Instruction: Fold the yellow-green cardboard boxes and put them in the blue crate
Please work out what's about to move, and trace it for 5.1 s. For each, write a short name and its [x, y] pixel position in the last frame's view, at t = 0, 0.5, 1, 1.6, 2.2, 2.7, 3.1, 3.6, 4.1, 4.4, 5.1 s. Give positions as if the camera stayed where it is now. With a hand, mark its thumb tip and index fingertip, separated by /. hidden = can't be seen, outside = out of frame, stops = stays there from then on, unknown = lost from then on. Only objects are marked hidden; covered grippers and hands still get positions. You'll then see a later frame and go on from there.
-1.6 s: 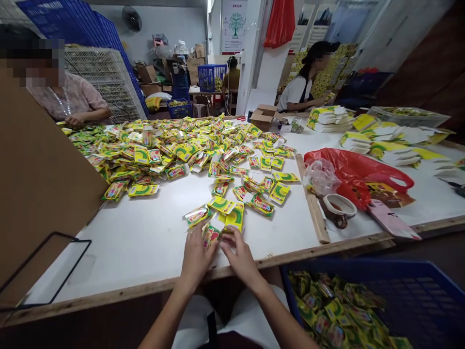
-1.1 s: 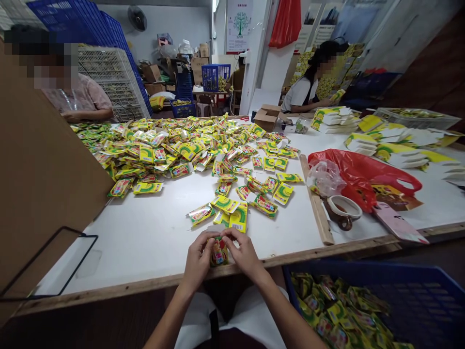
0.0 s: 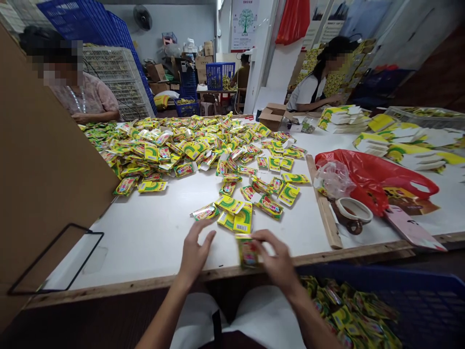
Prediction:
yellow-green cardboard box: [206, 212] [197, 224] [218, 251] [218, 254] [217, 249] [250, 249] hidden hidden hidden hidden hidden
yellow-green cardboard box: [230, 205] [230, 205] [230, 205] [230, 205] [230, 205] [230, 205] [236, 201] [233, 198] [228, 242] [220, 251] [220, 250]
left hand: [211, 231]/[212, 224] [189, 222]/[193, 223] [207, 241]/[208, 236] [214, 240]/[216, 239] [215, 235]/[214, 234] [219, 235]/[223, 228] [231, 208]/[235, 198] [231, 204]/[231, 192] [222, 239]/[222, 226] [218, 241]/[220, 237] [219, 234]/[220, 232]
right hand: [260, 242]/[256, 242] [271, 250]/[266, 251] [226, 238]/[224, 232] [221, 239]/[217, 238] [222, 231]/[219, 233] [262, 245]/[258, 245] [331, 253]/[336, 234] [236, 261]/[229, 256] [238, 242]/[238, 227] [228, 239]/[225, 233] [224, 231]/[222, 231]

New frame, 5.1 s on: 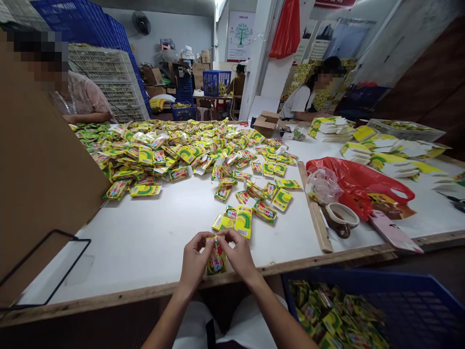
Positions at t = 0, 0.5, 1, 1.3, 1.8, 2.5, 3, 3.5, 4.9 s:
yellow-green cardboard box: [243, 222] [243, 222] [243, 222] [242, 221] [223, 252] [213, 257] [214, 258] [230, 257] hidden
yellow-green cardboard box: [224, 224] [224, 224] [224, 224] [224, 224] [224, 224] [224, 224] [224, 224] [224, 224] [227, 259]
right hand: [220, 237]/[217, 237] [217, 242]/[215, 241] [288, 239]/[287, 237] [234, 228]/[248, 213] [227, 251]/[222, 244] [220, 239]/[217, 239] [218, 239]/[215, 238] [241, 244]/[236, 244] [230, 237]/[228, 242]

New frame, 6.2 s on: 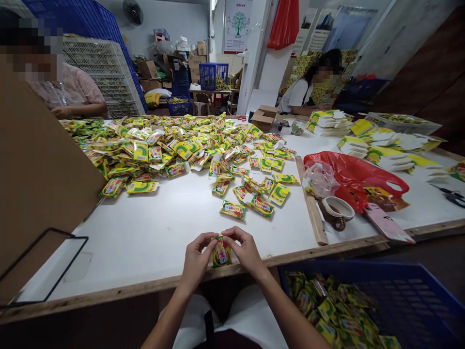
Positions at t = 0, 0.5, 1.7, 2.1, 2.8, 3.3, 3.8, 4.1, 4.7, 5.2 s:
yellow-green cardboard box: [233, 209] [233, 209] [228, 246] [227, 249] [302, 258] hidden hidden hidden hidden hidden
yellow-green cardboard box: [263, 207] [263, 207] [263, 207] [263, 207] [263, 207] [232, 226] [229, 249] [229, 249] [230, 252] [272, 259]
left hand: [217, 241]/[219, 237] [219, 243]/[220, 241] [224, 236]/[227, 227] [224, 235]/[226, 233] [220, 241]/[219, 234] [220, 240]/[215, 229] [224, 244]/[225, 233] [223, 242]/[222, 232] [225, 235]/[227, 235] [221, 242]/[220, 234]
right hand: [223, 236]/[220, 236] [264, 230]/[263, 228] [236, 231]/[234, 225] [230, 233]/[228, 233] [287, 232]/[284, 234] [234, 233]/[239, 215] [234, 236]/[229, 233] [233, 232]/[231, 225] [232, 232]/[230, 234] [280, 245]/[275, 243]

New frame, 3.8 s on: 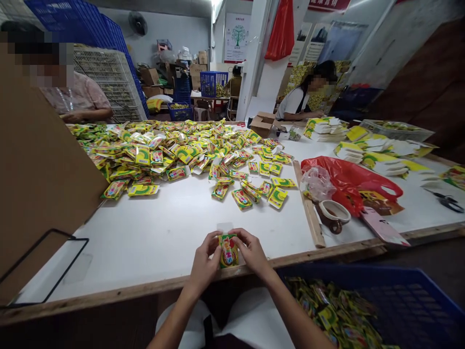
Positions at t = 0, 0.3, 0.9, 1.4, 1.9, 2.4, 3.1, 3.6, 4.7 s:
yellow-green cardboard box: [228, 250] [228, 250] [229, 253] [270, 259] hidden hidden hidden hidden hidden
heap of yellow-green cardboard boxes: [161, 153] [161, 153] [161, 153] [161, 153] [161, 153] [156, 149] [162, 167] [193, 194] [198, 199]
yellow-green cardboard box: hidden hidden hidden hidden hidden hidden hidden [194, 206] [201, 216]
left hand: [223, 245]/[224, 234] [222, 243]/[222, 233] [224, 237]/[226, 237] [220, 243]/[219, 235] [213, 242]/[216, 241] [141, 153]/[139, 153] unknown
right hand: [233, 237]/[228, 235] [232, 234]/[230, 227] [231, 233]/[229, 235] [277, 246]/[273, 244] [286, 258]/[283, 253] [173, 164]/[176, 159] [166, 142]/[167, 141] [200, 156]/[198, 154] [223, 228]/[229, 211]

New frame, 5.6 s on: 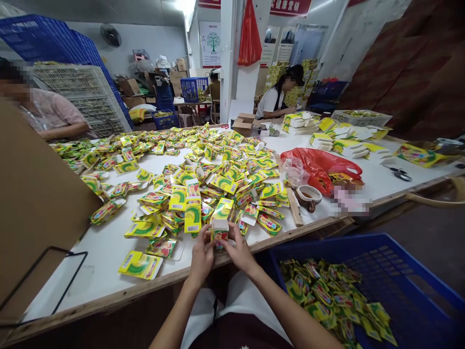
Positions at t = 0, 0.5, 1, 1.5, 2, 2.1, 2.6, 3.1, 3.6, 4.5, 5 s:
yellow-green cardboard box: [219, 233] [216, 240] [216, 240] [214, 242] [214, 242] [214, 241] hidden hidden hidden hidden hidden
yellow-green cardboard box: [193, 215] [193, 215] [193, 215] [193, 215] [193, 215] [193, 215] [193, 211] [211, 235] [214, 241] [238, 240] hidden
left hand: [216, 240]/[213, 224] [211, 234]/[211, 226] [210, 234]/[212, 229] [210, 234]/[211, 232] [209, 233]/[212, 230] [210, 236]/[213, 232] [198, 219]/[188, 210] [209, 238]/[203, 224] [209, 234]/[211, 228] [216, 233]/[221, 224] [218, 215]/[224, 214]
right hand: [222, 240]/[225, 224] [222, 233]/[219, 223] [221, 232]/[220, 222] [216, 232]/[214, 231] [215, 231]/[212, 230] [216, 233]/[213, 232] [282, 234]/[279, 233] [219, 233]/[217, 223] [217, 229]/[213, 227] [246, 233]/[242, 233] [250, 233]/[248, 225]

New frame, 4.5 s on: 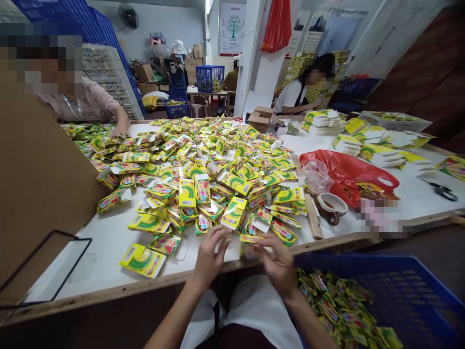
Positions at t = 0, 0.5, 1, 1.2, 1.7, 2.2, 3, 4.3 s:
yellow-green cardboard box: [234, 213] [232, 212] [223, 243] [225, 242] [222, 246] [220, 248] hidden hidden
left hand: [226, 238]/[232, 229] [231, 219]/[237, 219] [217, 244]/[215, 231] [218, 242]/[220, 228] [215, 244]/[218, 234] [216, 240]/[217, 236] [199, 232]/[205, 221] [216, 245]/[219, 239]
right hand: [262, 244]/[257, 242] [267, 245]/[265, 235] [231, 238]/[226, 234] [234, 233]/[226, 232] [227, 232]/[220, 231] [223, 236]/[219, 235] [287, 248]/[287, 254] [222, 242]/[218, 239]

